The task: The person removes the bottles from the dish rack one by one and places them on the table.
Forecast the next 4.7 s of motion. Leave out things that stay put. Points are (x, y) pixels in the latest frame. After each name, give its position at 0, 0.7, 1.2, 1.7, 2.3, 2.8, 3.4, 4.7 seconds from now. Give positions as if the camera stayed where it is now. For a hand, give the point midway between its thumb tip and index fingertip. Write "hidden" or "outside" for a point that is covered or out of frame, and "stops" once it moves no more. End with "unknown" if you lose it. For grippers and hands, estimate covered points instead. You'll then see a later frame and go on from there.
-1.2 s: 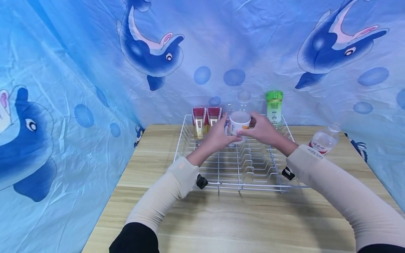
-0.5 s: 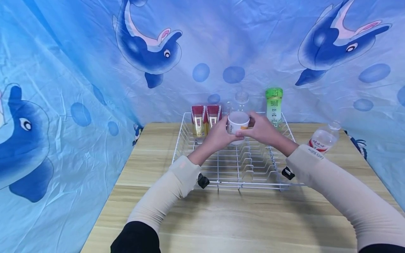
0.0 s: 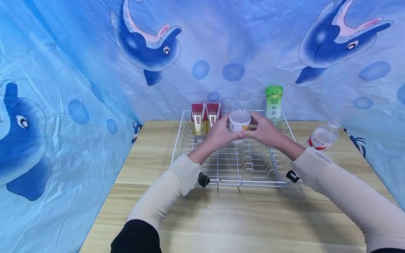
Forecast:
clear bottle with white and yellow label: (240, 119) (237, 119) (228, 119) (216, 120) (201, 120) (184, 117) (168, 114) (166, 124)
left hand: (236, 125) (234, 126) (226, 124) (214, 126) (198, 124) (183, 120) (166, 117) (165, 128)
right hand: (238, 124) (267, 144) (280, 155) (283, 157) (292, 160) (296, 161) stops

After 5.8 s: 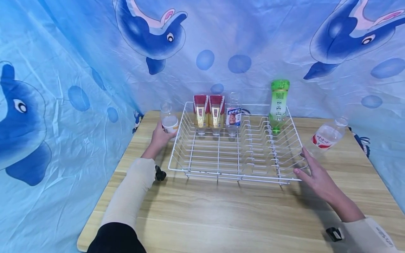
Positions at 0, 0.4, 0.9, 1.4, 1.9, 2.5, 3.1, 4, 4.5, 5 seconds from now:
left hand: (166, 127) (166, 128) (165, 131) (146, 123) (142, 114) (172, 129) (190, 142) (193, 148) stops

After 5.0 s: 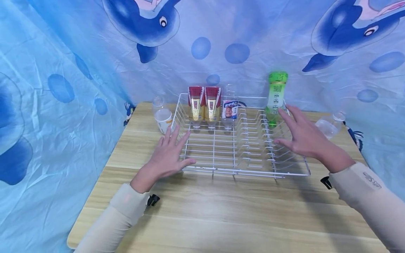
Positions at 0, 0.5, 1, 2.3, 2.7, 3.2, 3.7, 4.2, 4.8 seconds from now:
left hand: (189, 145) (187, 145) (182, 144) (175, 146) stops
right hand: (274, 124) (271, 119) (264, 114) (230, 104) (232, 102) (228, 105) stops

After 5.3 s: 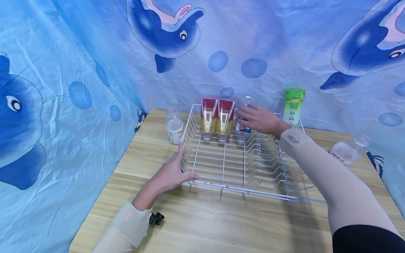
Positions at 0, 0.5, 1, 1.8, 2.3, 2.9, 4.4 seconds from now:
clear bottle with blue and red label: (244, 122) (246, 118) (249, 118) (249, 117) (250, 116) (251, 115) (244, 120)
right hand: (242, 120) (244, 116) (249, 112) (249, 110) (250, 112) (252, 115) (243, 122)

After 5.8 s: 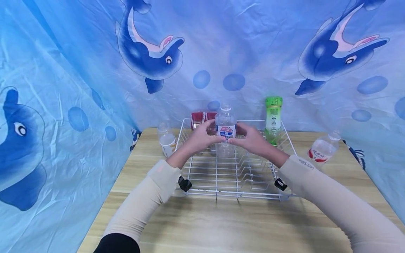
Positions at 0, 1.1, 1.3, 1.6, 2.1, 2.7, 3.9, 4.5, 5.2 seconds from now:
clear bottle with blue and red label: (225, 131) (217, 124) (211, 123) (202, 123) (188, 127) (171, 131) (164, 146) stops
left hand: (218, 129) (207, 125) (201, 125) (188, 127) (167, 132) (149, 139) (151, 153) stops
right hand: (225, 132) (290, 169) (292, 170) (294, 171) unknown

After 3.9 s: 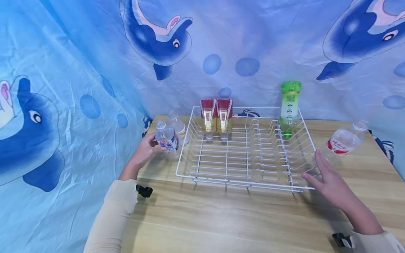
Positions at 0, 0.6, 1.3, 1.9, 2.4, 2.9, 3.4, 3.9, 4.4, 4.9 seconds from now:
left hand: (160, 141) (162, 143) (162, 142) (154, 139) (152, 133) (159, 127) (172, 122) (191, 119) (206, 122) (215, 121)

